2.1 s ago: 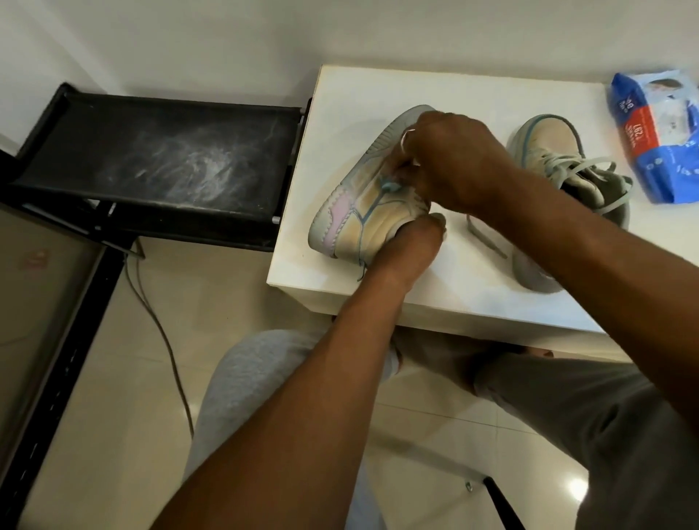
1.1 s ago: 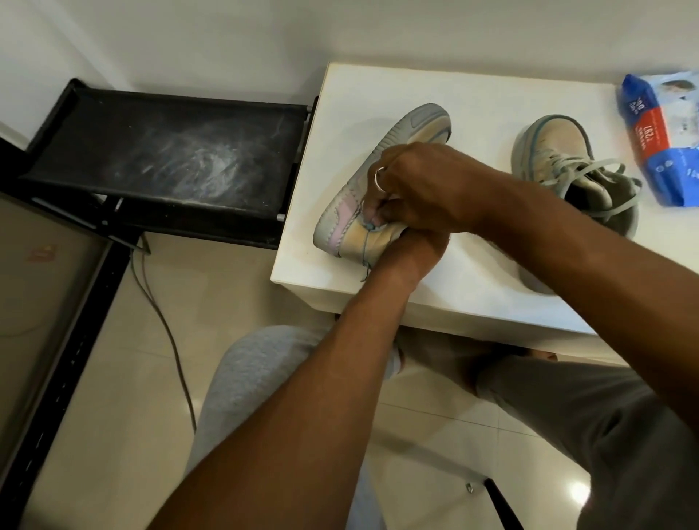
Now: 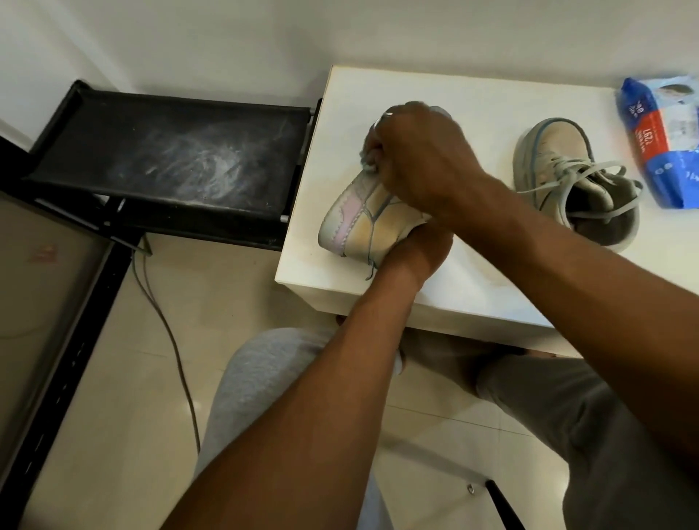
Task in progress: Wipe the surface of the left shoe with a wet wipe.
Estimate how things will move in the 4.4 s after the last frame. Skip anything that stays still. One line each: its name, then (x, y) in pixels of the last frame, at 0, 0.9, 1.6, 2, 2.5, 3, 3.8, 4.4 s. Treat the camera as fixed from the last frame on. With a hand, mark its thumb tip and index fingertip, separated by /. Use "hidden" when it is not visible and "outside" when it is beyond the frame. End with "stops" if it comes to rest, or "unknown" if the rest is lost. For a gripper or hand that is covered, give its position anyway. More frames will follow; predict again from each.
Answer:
beige sneaker with blue trim: (378, 199) (383, 191) (398, 197) (390, 204) (396, 202) (402, 194) (408, 192) (410, 189)
crumpled bluish wet wipe: (369, 163) (413, 140) (447, 127) (429, 156) (438, 156) (443, 166) (453, 178) (458, 159)
left hand: (427, 276)/(434, 259) (439, 216)/(441, 228) (437, 212)/(440, 204) (438, 226)/(442, 222) (438, 225)/(445, 217) (443, 214)/(446, 197) (442, 208)/(438, 188) (440, 207)/(438, 186)
right hand: (375, 156)/(368, 150) (421, 133)/(405, 131) (459, 121)/(444, 123) (442, 151)/(422, 150) (458, 145)/(438, 144) (446, 164)/(437, 161) (462, 173)/(457, 172) (469, 153)/(466, 155)

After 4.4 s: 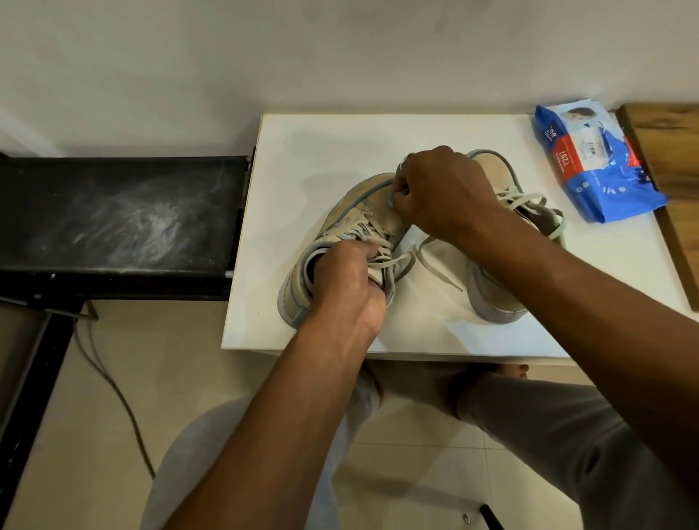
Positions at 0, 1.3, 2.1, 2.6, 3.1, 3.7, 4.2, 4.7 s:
beige sneaker with blue trim: (349, 238) (353, 230) (351, 229) (350, 229) (350, 228) (364, 244) stops
crumpled bluish wet wipe: (393, 200) (392, 201) (386, 206) (391, 202) (396, 187) (411, 165) (415, 167) (407, 173)
left hand: (381, 252)/(376, 232) (382, 244)/(380, 225) (385, 240)/(384, 219) (385, 243)/(386, 222) (384, 241)/(383, 221) (407, 255)/(419, 263) (406, 258)/(417, 264) (402, 254)/(406, 255)
right hand: (402, 194)/(401, 195) (401, 193)/(401, 195) (393, 204)/(393, 211) (397, 196)/(396, 196) (400, 185)/(400, 186) (425, 159)/(407, 158) (427, 160)/(410, 160) (424, 162)/(404, 158)

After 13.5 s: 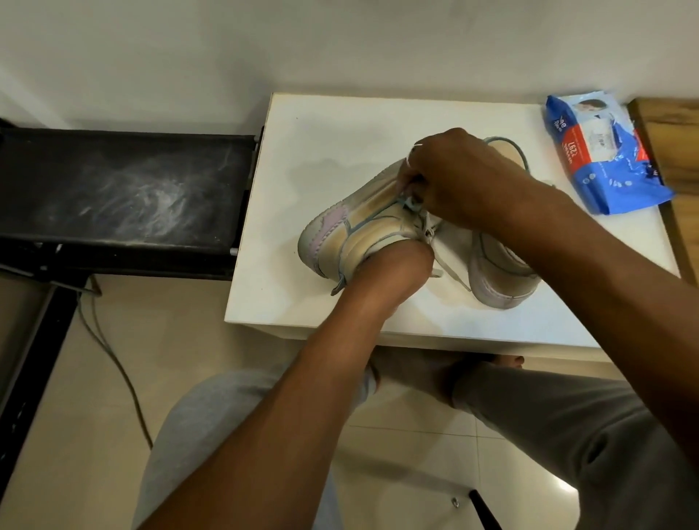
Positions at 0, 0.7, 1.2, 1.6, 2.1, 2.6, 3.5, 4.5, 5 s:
beige sneaker with blue trim: (369, 221) (384, 206) (387, 204) (385, 197) (390, 197) (391, 200) (368, 193) (374, 216) (374, 210)
crumpled bluish wet wipe: (410, 200) (434, 167) (447, 184) (412, 174) (433, 155) (407, 160) (405, 192) (409, 195) (379, 202)
left hand: (421, 241)/(400, 244) (422, 228)/(427, 223) (416, 220)/(421, 209) (411, 211)/(413, 189) (412, 214)/(410, 189) (417, 214)/(412, 189) (371, 194)/(373, 177) (412, 270)/(392, 224) (356, 243)/(392, 202)
right hand: (417, 186)/(398, 191) (451, 161)/(435, 156) (456, 171)/(463, 162) (421, 163)/(411, 160) (438, 151)/(432, 145) (416, 154)/(403, 153) (409, 194)/(408, 202) (409, 206)/(406, 200) (378, 203)/(367, 195)

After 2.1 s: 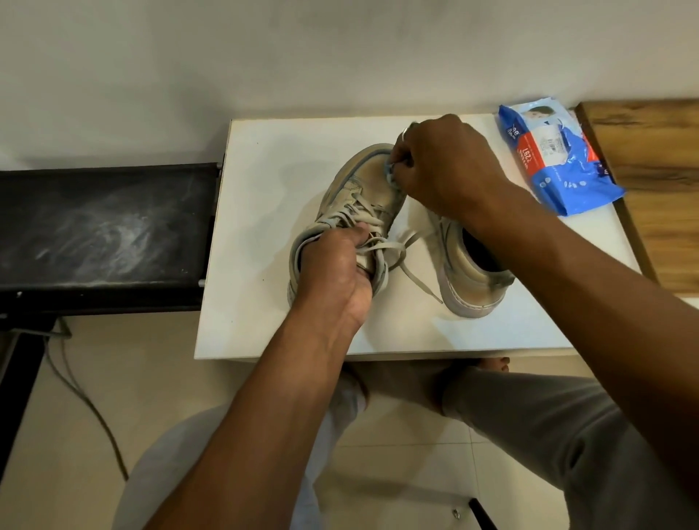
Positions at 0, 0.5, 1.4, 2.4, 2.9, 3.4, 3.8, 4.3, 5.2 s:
beige sneaker with blue trim: (349, 219) (350, 222) (329, 215) (338, 238) (335, 233) (332, 230) (335, 229) (340, 230) (333, 228)
crumpled bluish wet wipe: (391, 173) (365, 180) (365, 212) (371, 214) (339, 225) (328, 241) (333, 248) (340, 265) (331, 243)
left hand: (374, 234)/(368, 210) (379, 233)/(370, 209) (332, 216)/(334, 198) (379, 289)/(357, 243) (320, 267)/(352, 224) (333, 275)/(363, 218) (329, 255)/(370, 214) (275, 150)/(391, 194) (317, 193)/(352, 202)
right hand: (395, 168)/(389, 163) (372, 174)/(360, 173) (369, 214)/(369, 222) (372, 224)/(369, 219) (337, 226)/(326, 219) (335, 237)/(323, 232) (338, 245)/(322, 241) (348, 255)/(329, 256) (340, 239)/(339, 241)

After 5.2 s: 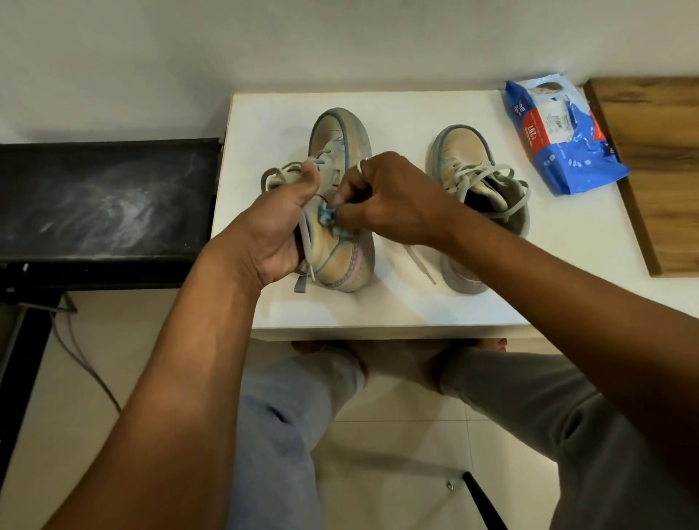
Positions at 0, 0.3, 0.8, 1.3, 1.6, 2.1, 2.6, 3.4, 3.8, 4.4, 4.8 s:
crumpled bluish wet wipe: (331, 216) (337, 163) (336, 169) (343, 150) (340, 156) (339, 161) (345, 169) (341, 161) (342, 168) (354, 146) (351, 163)
left hand: (317, 164)/(352, 176) (328, 161)/(358, 174) (327, 162)/(353, 175) (332, 160)/(352, 174) (333, 164)/(358, 176) (333, 165)/(356, 176) (334, 167)/(358, 178) (336, 168)/(356, 176) (335, 167)/(355, 178) (345, 171)/(361, 181) (340, 172)/(358, 178)
right hand: (340, 212)/(339, 214) (353, 159)/(342, 159) (353, 173)/(342, 173) (346, 163)/(340, 137) (352, 159)/(356, 163) (350, 159)/(342, 161) (352, 165)/(353, 168) (346, 161)/(347, 154) (348, 166)/(330, 158) (367, 143)/(355, 141) (363, 158)/(357, 159)

